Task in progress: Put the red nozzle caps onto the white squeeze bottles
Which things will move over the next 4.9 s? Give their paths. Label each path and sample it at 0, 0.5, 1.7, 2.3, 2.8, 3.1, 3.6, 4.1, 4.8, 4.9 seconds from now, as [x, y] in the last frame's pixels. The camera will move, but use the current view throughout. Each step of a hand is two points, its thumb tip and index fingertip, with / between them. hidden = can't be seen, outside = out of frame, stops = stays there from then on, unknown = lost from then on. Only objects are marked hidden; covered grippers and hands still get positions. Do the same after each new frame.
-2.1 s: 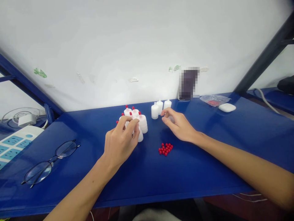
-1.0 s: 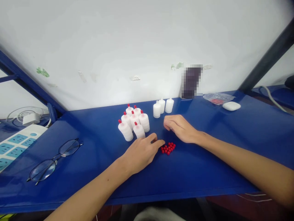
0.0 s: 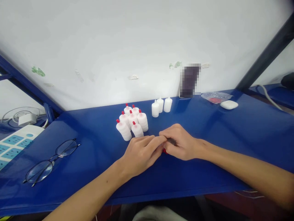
white squeeze bottle: [169, 141] [129, 127] [134, 126] stops
white squeeze bottle: [155, 109] [155, 109] [162, 119] [163, 120] [163, 120] [164, 120] [164, 122] [164, 124] [167, 138] [167, 138]
red nozzle cap: [147, 130] [131, 121] [131, 118] stops
left hand: [161, 145]/[165, 141] [134, 124]/[133, 123] [132, 117]/[128, 118] [165, 154]/[159, 144] [168, 154]/[160, 149] [167, 154]/[159, 150] [166, 154]/[158, 153] [165, 153]/[156, 154] [160, 141]/[153, 149] [161, 141]/[153, 150]
right hand: [164, 145]/[172, 147] [162, 120]/[158, 115] [162, 118]/[160, 108] [160, 122]/[154, 120] [160, 123]/[156, 122] [161, 124]/[156, 123] [161, 125]/[156, 124] [160, 128]/[157, 127] [161, 141]/[166, 143] [160, 142]/[167, 143]

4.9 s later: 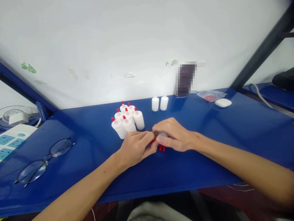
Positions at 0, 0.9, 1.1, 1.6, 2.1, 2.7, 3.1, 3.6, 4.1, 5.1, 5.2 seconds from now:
white squeeze bottle: [162, 136] [163, 138] [161, 137] [150, 134] stops
white squeeze bottle: hidden hidden hidden [165, 131] [164, 129] [161, 138] [161, 139] [159, 129] [157, 120] [158, 128] [160, 130]
red nozzle cap: [154, 139] hidden hidden [149, 132] [148, 129] [147, 126] stops
red nozzle cap: hidden hidden hidden hidden [153, 140] hidden hidden hidden [156, 113] [151, 132] [153, 133]
left hand: [156, 139]/[148, 147] [159, 143]/[153, 147] [158, 141]/[152, 146] [152, 133]/[144, 143] [158, 139]/[151, 144] [159, 142]/[154, 143] [158, 141]/[154, 143] [159, 140]/[153, 140] [151, 134]/[154, 133] stops
right hand: [154, 139]/[162, 141] [157, 144]/[165, 143] [154, 141]/[160, 141] [157, 138]/[152, 131] [158, 132]/[164, 135] [153, 145]/[161, 143] [153, 144]/[161, 145] [158, 138]/[164, 140] [152, 125]/[150, 119] [152, 133]/[148, 125] [155, 137]/[148, 128]

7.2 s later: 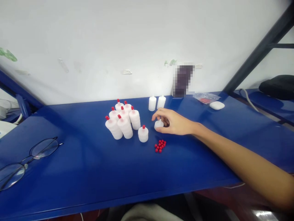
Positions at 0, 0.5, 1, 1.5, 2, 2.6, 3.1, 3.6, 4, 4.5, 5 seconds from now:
white squeeze bottle: [143, 134] [143, 134] [143, 134] [137, 130] stops
white squeeze bottle: [159, 125] [160, 124] [163, 118] [163, 120] [168, 119] [166, 120] [165, 121] [164, 123] [163, 139] [166, 128] [146, 122]
red nozzle cap: [144, 127] [144, 127] [144, 127] [136, 124] stops
red nozzle cap: hidden hidden hidden hidden hidden hidden hidden hidden [156, 139] [150, 126] [144, 115]
right hand: [157, 130]/[154, 122] [158, 131]/[153, 126] [157, 121]/[157, 121] [153, 124]/[158, 125] [159, 120]/[164, 126] [156, 122]/[162, 127] [155, 123]/[162, 128] [157, 120]/[163, 130] [155, 143]/[163, 147] [161, 123]/[167, 132] [143, 130]/[141, 122]

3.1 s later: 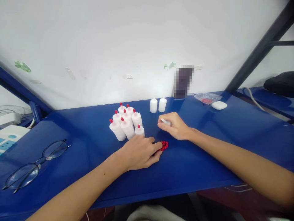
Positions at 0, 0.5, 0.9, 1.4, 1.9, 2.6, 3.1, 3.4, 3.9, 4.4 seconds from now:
white squeeze bottle: [166, 123] [165, 125] [164, 140] [166, 129] [147, 124] [136, 127] [141, 127] [141, 128] [143, 128] [141, 127]
white squeeze bottle: hidden hidden hidden hidden hidden [152, 127] [155, 126] [155, 127] [157, 128] [162, 128]
red nozzle cap: hidden hidden [157, 140] [151, 128] [145, 118] [129, 125] [135, 121] [135, 123] [143, 122] [140, 122]
left hand: [161, 151]/[156, 151] [161, 153]/[155, 152] [157, 141]/[153, 147] [167, 161]/[158, 161] [167, 162]/[157, 162] [168, 162]/[157, 161] [167, 161]/[157, 161] [167, 158]/[159, 157] [166, 157]/[160, 156] [159, 142]/[154, 148]
right hand: [156, 125]/[163, 129] [158, 122]/[165, 131] [157, 143]/[164, 147] [162, 124]/[168, 134] [145, 131]/[143, 124] [137, 135]/[133, 122] [140, 134]/[141, 123] [141, 136]/[141, 126] [144, 135]/[144, 125] [158, 128]/[158, 131]

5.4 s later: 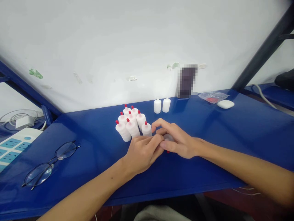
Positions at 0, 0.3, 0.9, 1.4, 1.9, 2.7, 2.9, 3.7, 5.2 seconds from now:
white squeeze bottle: [168, 138] [168, 139] [159, 122] [148, 125] [142, 124] stops
white squeeze bottle: [166, 105] [166, 105] [166, 105] [166, 105] [166, 105] [168, 110] [169, 114] [167, 118] [166, 119]
red nozzle cap: hidden hidden [156, 117] [147, 120] [142, 118] stops
left hand: [164, 143]/[162, 145] [166, 144]/[163, 144] [175, 159]/[161, 156] [175, 159]/[166, 155] [172, 152]/[162, 152] [178, 153]/[160, 153] [176, 150]/[161, 150] [175, 148]/[163, 145] [168, 152]/[160, 154]
right hand: [158, 146]/[154, 135] [162, 144]/[157, 138] [158, 119]/[156, 119] [149, 123]/[146, 121] [171, 102]/[167, 102] [167, 103]/[167, 105] [161, 111]/[167, 110] [162, 110]/[163, 114] [160, 118]/[158, 120]

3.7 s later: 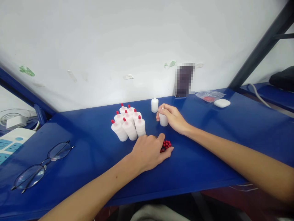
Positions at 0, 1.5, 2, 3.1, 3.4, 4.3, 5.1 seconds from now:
white squeeze bottle: [164, 117] [165, 117] [162, 131] [152, 134] [152, 134] [156, 143] [156, 150]
left hand: [171, 148]/[160, 145] [165, 151]/[156, 153] [165, 156]/[151, 160] [145, 155]/[132, 158] [145, 150]/[132, 153] [148, 146]/[141, 155] [152, 150]/[144, 159]
right hand: [158, 109]/[160, 113] [156, 117]/[155, 119] [158, 136]/[159, 137] [154, 137]/[143, 133] [154, 136]/[142, 132] [147, 147]/[157, 148] [149, 156]/[160, 156]

